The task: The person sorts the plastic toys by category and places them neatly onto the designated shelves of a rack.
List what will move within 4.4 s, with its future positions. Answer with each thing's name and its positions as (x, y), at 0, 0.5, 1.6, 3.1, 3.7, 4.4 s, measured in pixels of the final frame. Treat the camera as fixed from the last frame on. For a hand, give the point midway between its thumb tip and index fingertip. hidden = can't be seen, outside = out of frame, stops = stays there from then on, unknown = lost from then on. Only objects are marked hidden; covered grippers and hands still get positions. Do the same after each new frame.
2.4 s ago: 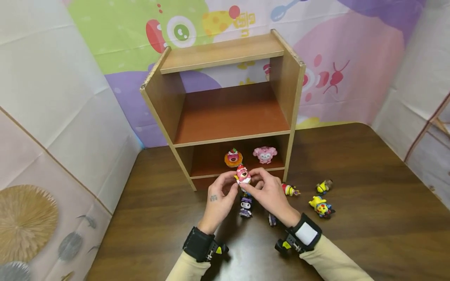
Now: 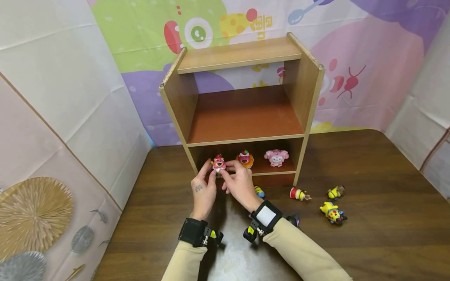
left hand: (211, 163) (211, 160) (208, 158) (209, 161) (213, 169) (243, 181)
right hand: (220, 166) (218, 164) (216, 161) (219, 163) (224, 169) (250, 175)

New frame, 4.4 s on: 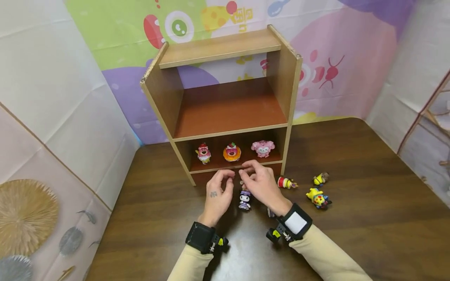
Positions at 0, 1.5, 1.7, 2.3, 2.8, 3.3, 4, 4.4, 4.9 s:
black-eared Kuromi figurine with purple bow: (271, 212) (277, 207) (278, 206) (277, 203) (271, 191) (268, 188) (259, 178) (251, 168) (240, 159)
left hand: (231, 174) (272, 200) (279, 205) (273, 198) (265, 187) (262, 185) (252, 177) (244, 168) (234, 159)
right hand: (238, 168) (277, 187) (277, 193) (276, 195) (270, 191) (266, 186) (258, 178) (252, 170) (243, 160)

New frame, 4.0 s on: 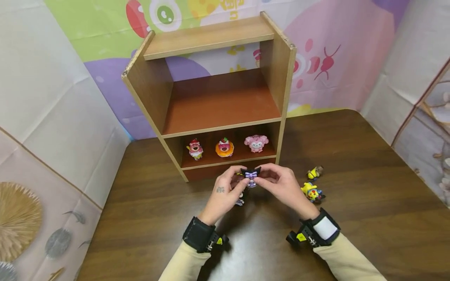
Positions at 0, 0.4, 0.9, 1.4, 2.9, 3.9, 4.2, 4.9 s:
black-eared Kuromi figurine with purple bow: (251, 178) (243, 168) (233, 160) (227, 141) (219, 114) (219, 108) stops
left hand: (245, 173) (237, 165) (226, 156) (219, 138) (212, 112) (211, 105) stops
right hand: (252, 174) (245, 167) (235, 157) (229, 138) (221, 111) (221, 105) stops

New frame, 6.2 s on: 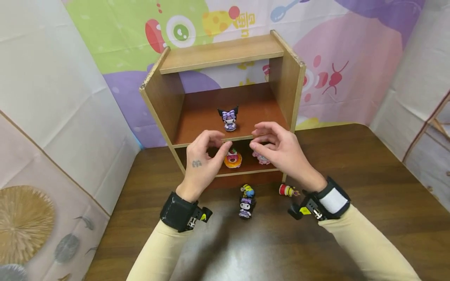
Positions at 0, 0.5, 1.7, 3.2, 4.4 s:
black-eared Kuromi figurine with purple bow: (245, 208) (245, 208) (245, 208) (247, 205) (243, 187)
left hand: (226, 140) (237, 177) (239, 195) (241, 195) (235, 179)
right hand: (249, 137) (249, 165) (245, 197) (247, 196) (243, 180)

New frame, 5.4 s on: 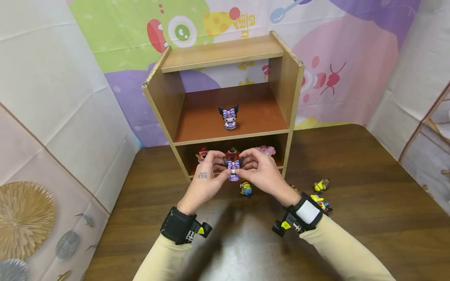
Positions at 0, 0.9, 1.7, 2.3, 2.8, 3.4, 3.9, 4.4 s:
black-eared Kuromi figurine with purple bow: (233, 169) (220, 151) (201, 134) (196, 129) (193, 126) (192, 122) stops
left hand: (226, 163) (212, 147) (194, 130) (189, 125) (187, 122) (184, 118) stops
right hand: (235, 163) (222, 146) (204, 130) (199, 126) (197, 121) (195, 117) stops

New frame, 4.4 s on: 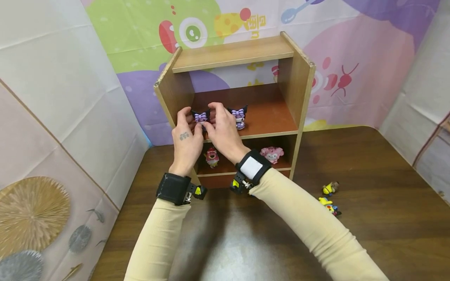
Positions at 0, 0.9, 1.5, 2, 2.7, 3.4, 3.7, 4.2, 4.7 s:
left hand: (195, 116) (194, 122) (215, 135) (255, 157) (287, 168) (306, 185) (314, 192) (322, 201) (317, 203)
right hand: (205, 115) (209, 120) (234, 137) (265, 147) (306, 161) (328, 183) (331, 194) (325, 206) (321, 205)

